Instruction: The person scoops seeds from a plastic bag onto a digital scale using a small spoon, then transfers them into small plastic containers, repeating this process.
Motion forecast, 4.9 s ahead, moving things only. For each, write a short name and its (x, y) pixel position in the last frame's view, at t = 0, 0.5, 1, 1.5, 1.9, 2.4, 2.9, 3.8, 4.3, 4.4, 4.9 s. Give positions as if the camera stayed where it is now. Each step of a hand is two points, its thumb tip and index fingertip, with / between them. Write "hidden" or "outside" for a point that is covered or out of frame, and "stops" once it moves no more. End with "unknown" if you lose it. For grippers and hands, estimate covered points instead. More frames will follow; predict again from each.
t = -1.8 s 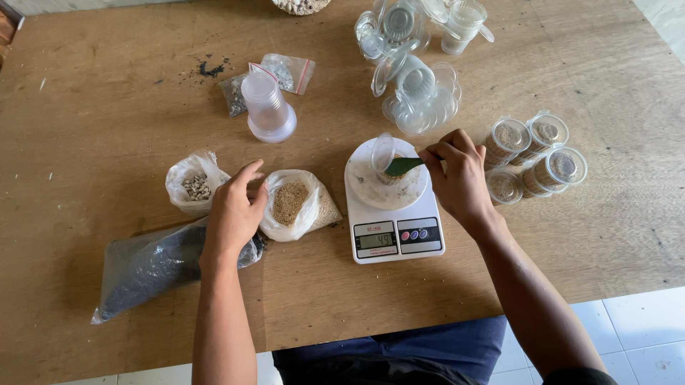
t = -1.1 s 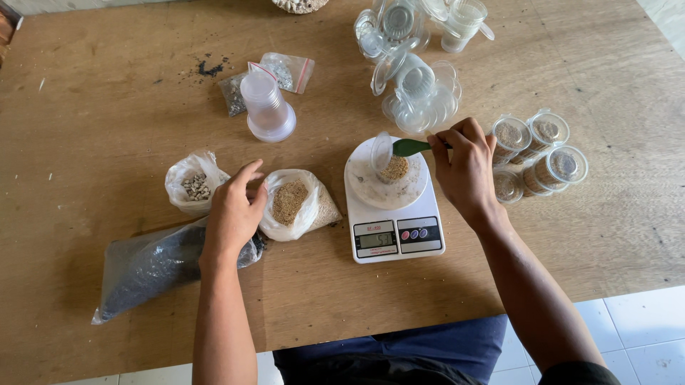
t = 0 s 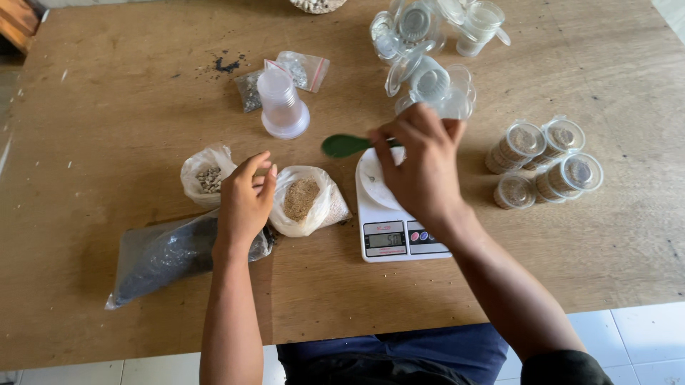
small green spoon: (351, 144) (299, 200) (297, 202) (306, 196) stops
left hand: (274, 170)/(270, 154) (265, 175)/(266, 154) (262, 170)/(258, 139) (272, 171)/(282, 148) (382, 199)/(389, 154) (417, 195)/(399, 134) (411, 197)/(402, 142) (402, 194)/(411, 151) (400, 196)/(413, 153) (401, 193)/(413, 151) (405, 185)/(390, 129)
right hand: (372, 136)/(379, 138) (307, 192)/(316, 191) (295, 179)/(302, 169) (356, 164)/(357, 146) (384, 157)/(384, 152) (407, 158)/(402, 153) (412, 157)/(408, 152) (415, 162)/(416, 153) (411, 167)/(408, 156) (411, 166)/(407, 158) (418, 154)/(415, 150)

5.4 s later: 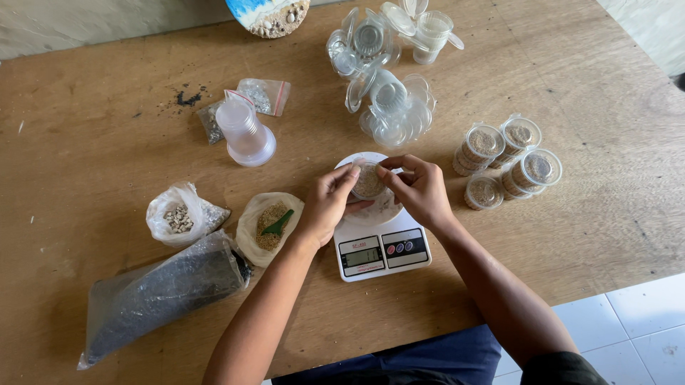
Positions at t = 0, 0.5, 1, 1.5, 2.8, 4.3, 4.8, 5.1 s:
clear lidded cup of seeds: (367, 181) (371, 193) (371, 197) (373, 198) (369, 192) (367, 184) stops
left hand: (361, 165)/(364, 160) (372, 175)/(375, 167) (372, 177)/(375, 171) (368, 179)/(375, 175) (364, 176)/(371, 175) (351, 170)/(360, 159) (365, 177)/(365, 157) (379, 191)/(366, 154)
right hand: (379, 174)/(383, 168) (376, 171)/(376, 173) (372, 173)/(375, 180) (372, 171)/(376, 180) (382, 169)/(384, 182) (381, 168)/(385, 191) stops

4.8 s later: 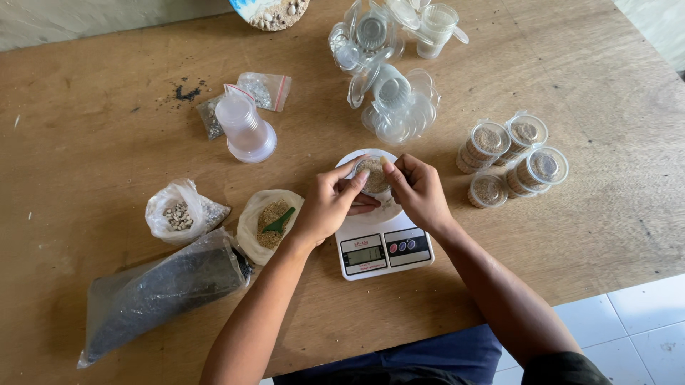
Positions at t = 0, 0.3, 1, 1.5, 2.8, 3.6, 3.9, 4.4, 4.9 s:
clear lidded cup of seeds: (370, 175) (368, 176) (370, 177) (369, 183) (360, 165) (453, 154) (491, 186) (505, 185) (503, 184)
left hand: (368, 174)/(368, 153) (382, 189)/(369, 151) (361, 167)/(367, 149) (362, 166)/(369, 157) (363, 168)/(356, 149) (381, 182)/(363, 142) (369, 172)/(358, 146) stops
right hand: (385, 164)/(390, 185) (381, 171)/(389, 185) (382, 171)/(387, 184) (385, 174)/(387, 192) (370, 188)/(375, 157) (436, 174)/(475, 139) (474, 205)/(499, 182) (487, 200)/(511, 184) (487, 202)/(509, 185)

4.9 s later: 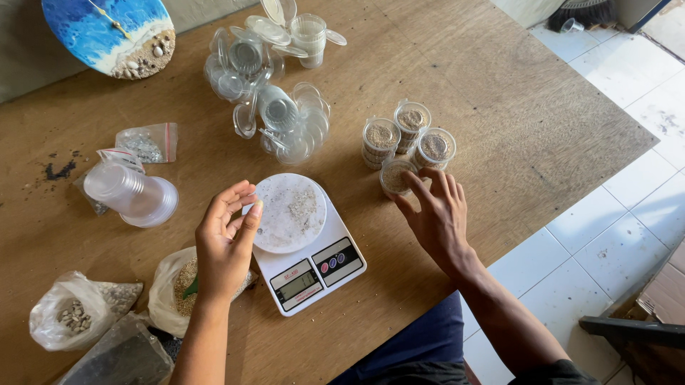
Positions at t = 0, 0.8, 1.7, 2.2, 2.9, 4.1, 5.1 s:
left hand: (259, 208)/(247, 185) (259, 209)/(246, 185) (253, 206)/(242, 184) (235, 195)/(253, 194) (278, 138)/(249, 99) (293, 142)/(266, 97) (292, 175)/(249, 94)
right hand: (394, 195)/(405, 174) (393, 192)/(383, 175) (377, 203)/(377, 189) (342, 187)/(333, 185) (282, 108)/(276, 94) (282, 104)/(285, 104) (284, 97)/(278, 99)

